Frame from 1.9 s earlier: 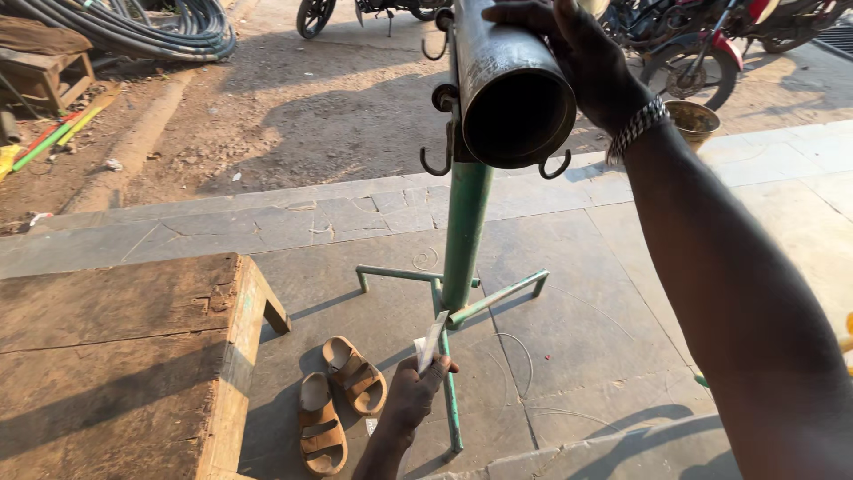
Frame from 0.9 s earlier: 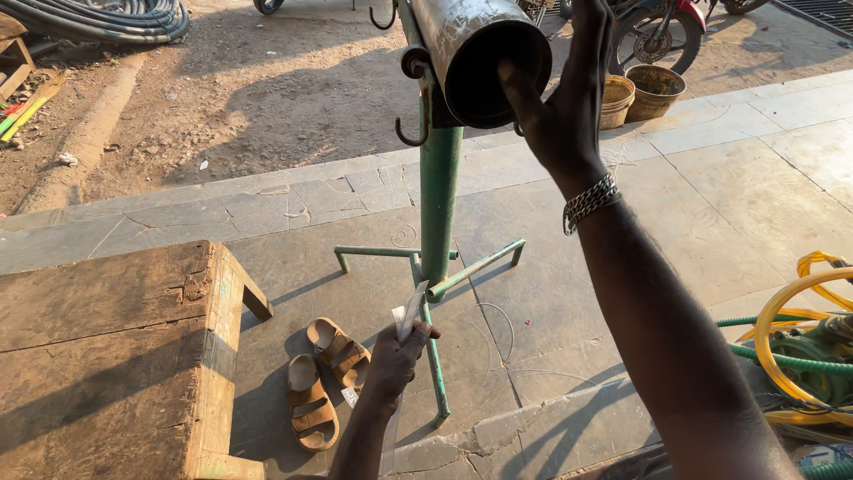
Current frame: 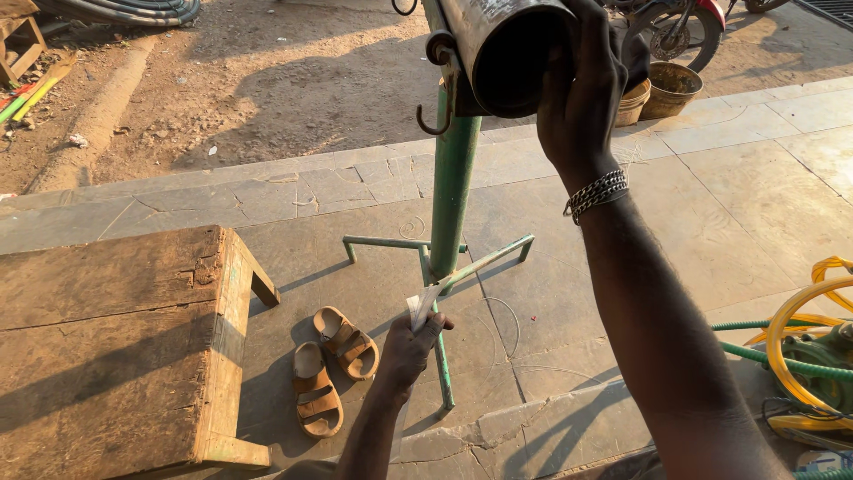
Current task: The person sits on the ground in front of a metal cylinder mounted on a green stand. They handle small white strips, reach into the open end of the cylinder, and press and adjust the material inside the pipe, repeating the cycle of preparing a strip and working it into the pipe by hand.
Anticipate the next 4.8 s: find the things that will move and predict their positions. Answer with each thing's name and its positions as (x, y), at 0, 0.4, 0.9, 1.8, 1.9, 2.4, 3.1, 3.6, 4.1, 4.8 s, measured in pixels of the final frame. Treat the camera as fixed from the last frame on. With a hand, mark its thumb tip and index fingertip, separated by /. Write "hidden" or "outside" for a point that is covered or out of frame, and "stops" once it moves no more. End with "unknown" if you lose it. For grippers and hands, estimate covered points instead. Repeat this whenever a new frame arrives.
bundle of white plastic strips: (418, 312) (419, 313) (427, 322) (429, 337) (422, 343) (449, 365) (451, 365) (418, 340) (391, 332) outside
metal cylinder: (509, 37) (523, 33) (523, 80) (523, 80) (523, 80) (523, 80) (523, 80) (523, 80) outside outside
single translucent white strip: hidden hidden hidden (506, 316) (504, 339) (484, 344) (488, 349) (534, 309) (487, 208) (523, 204)
left hand: (441, 316)/(448, 329) (439, 316)/(448, 331) (427, 303)/(449, 299) (451, 323)/(458, 338) (448, 319)/(454, 323) (470, 355)/(478, 341) (459, 356)/(471, 344) (431, 334)/(442, 321) (406, 294)/(422, 299) outside
right hand: (554, 37)/outside (546, 67)/(581, 31) (527, 149)/(587, 102) (515, 293)/(503, 286) (508, 303)/(496, 295) (487, 338)/(481, 334) (473, 361)/(472, 343) (507, 245)/(515, 239) (481, 69)/(492, 69) (485, 55)/(500, 13)

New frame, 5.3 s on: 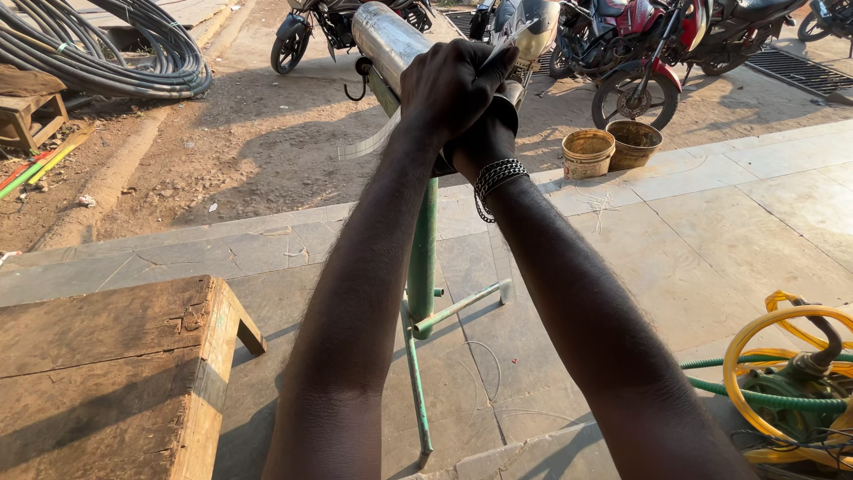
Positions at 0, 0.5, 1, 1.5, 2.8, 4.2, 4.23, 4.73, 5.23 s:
bundle of white plastic strips: (389, 129) (395, 128) (398, 128) (403, 126) (402, 123) (383, 154) stops
metal cylinder: (404, 56) (403, 56) (408, 60) (403, 63) (400, 58) (394, 69) stops
single translucent white strip: (501, 260) (478, 246) (482, 239) (485, 237) (488, 222) hidden hidden hidden hidden
left hand: (513, 54)/(502, 74) (521, 54)/(507, 82) (523, 58)/(515, 72) (523, 62)/(515, 63) (521, 63)/(515, 72) (515, 70)/(494, 75) stops
right hand: (441, 119)/(457, 88) (439, 123)/(439, 80) (453, 129)/(458, 102) (455, 129)/(458, 90) (465, 143)/(472, 136) (458, 144)/(470, 150) (461, 146)/(471, 149) (465, 147)/(475, 155) (452, 137)/(461, 144)

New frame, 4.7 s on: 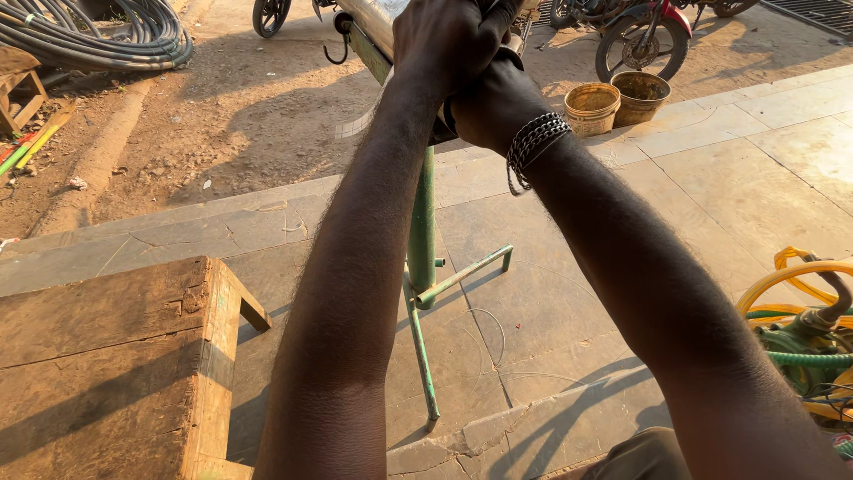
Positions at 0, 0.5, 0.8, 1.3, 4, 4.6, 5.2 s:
bundle of white plastic strips: (375, 107) (376, 110) (371, 120) (363, 131) hidden (425, 360) (414, 355)
metal cylinder: (381, 19) (382, 13) (387, 20) (384, 18) (431, 75) (436, 115) hidden
right hand: (462, 101)/(474, 108) (448, 89)/(458, 97) (456, 94)/(465, 98) (446, 91)/(456, 85) (440, 205)/(430, 124) (458, 341)/(454, 315) (471, 321)/(464, 320)

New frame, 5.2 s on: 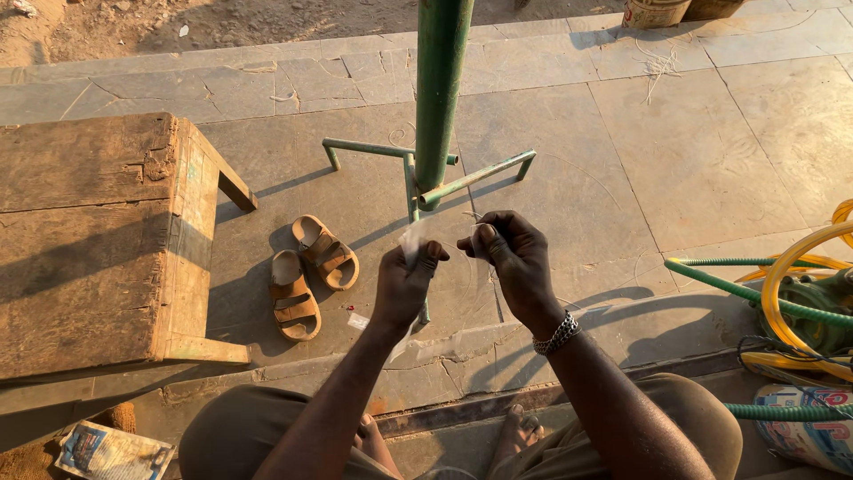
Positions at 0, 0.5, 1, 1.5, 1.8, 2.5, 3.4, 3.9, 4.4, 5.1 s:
bundle of white plastic strips: (409, 260) (420, 290) (406, 267) outside outside outside outside outside outside outside
single translucent white strip: (480, 260) (499, 314) (480, 292) (564, 86) (562, 105) (508, 92) (529, 78) (541, 71) (545, 70) (532, 37)
left hand: (443, 250)/(446, 257) (434, 278)/(453, 264) (410, 262)/(432, 239) outside outside outside outside outside outside outside
right hand: (483, 231)/(474, 229) (458, 264)/(452, 259) (454, 272)/(457, 258) outside outside outside outside outside outside outside

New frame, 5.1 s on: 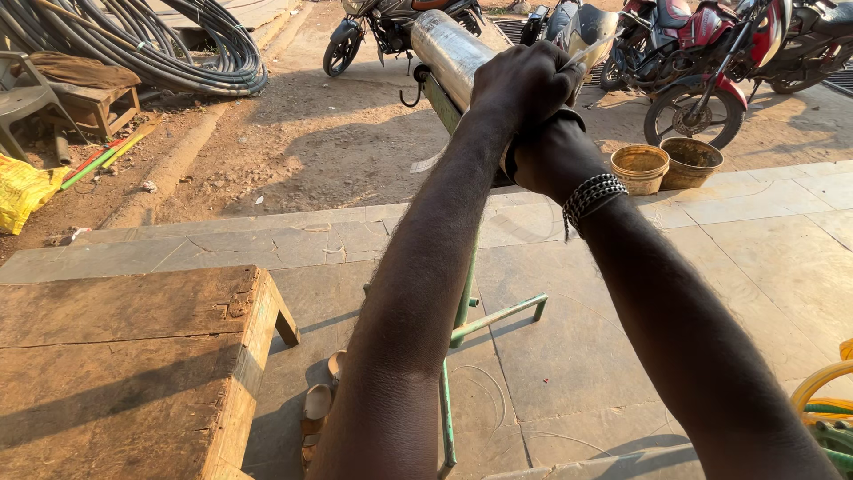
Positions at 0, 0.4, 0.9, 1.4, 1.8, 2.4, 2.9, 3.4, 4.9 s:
bundle of white plastic strips: (433, 160) (431, 159) (429, 157) (425, 157) (423, 153) (427, 162) (430, 145) (421, 141) hidden
metal cylinder: (456, 56) (458, 60) (457, 57) (458, 59) (460, 61) (459, 60) (464, 77) (543, 129) (537, 139)
single translucent white strip: (526, 227) (572, 256) hidden hidden hidden hidden hidden hidden hidden
left hand: (577, 68)/(563, 95) (575, 69)/(564, 85) (582, 67)/(575, 66) (566, 74)/(564, 86) (571, 72)/(562, 88) (578, 66)/(565, 90) (579, 66)/(562, 70) (565, 77)/(558, 91) unknown
right hand: (512, 150)/(523, 154) (514, 149)/(525, 154) (524, 161)/(530, 161) (521, 162)/(528, 159) (523, 170)/(529, 159) (517, 150)/(526, 158) (529, 162)/(538, 162) (523, 185)/(526, 157) (503, 246)/(516, 168)

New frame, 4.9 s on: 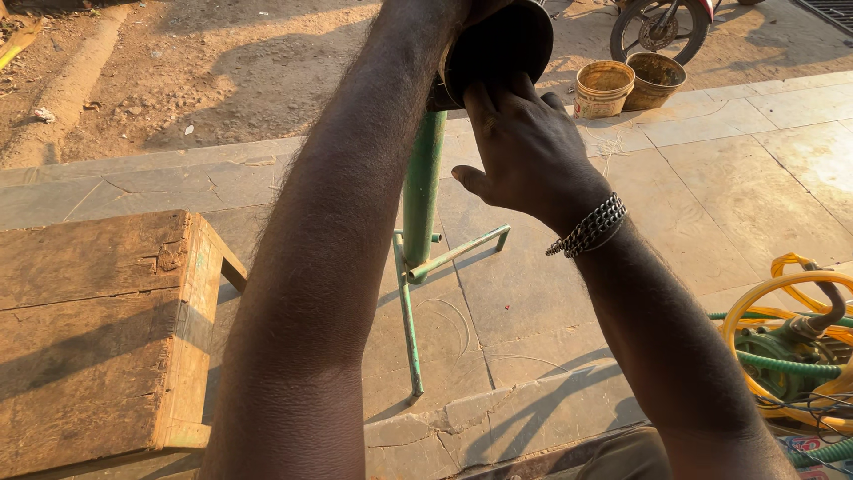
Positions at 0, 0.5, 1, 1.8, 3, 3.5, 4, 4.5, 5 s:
bundle of white plastic strips: hidden hidden hidden (418, 335) (407, 365) (400, 356) (386, 219) (372, 76) (365, 70)
metal cylinder: (496, 43) (494, 44) (480, 35) hidden hidden (447, 78) (429, 26) outside outside
single translucent white strip: hidden hidden hidden hidden (437, 344) (431, 345) (515, 274) (518, 209) (493, 207)
right hand: (458, 178)/(471, 81) (450, 168)/(471, 94) (437, 192)/(464, 79) (444, 324)/(442, 303) (436, 360)/(435, 338) (435, 354)/(435, 339) (502, 181)/(511, 179) (469, 62)/(487, 28) (455, 42)/(457, 22)

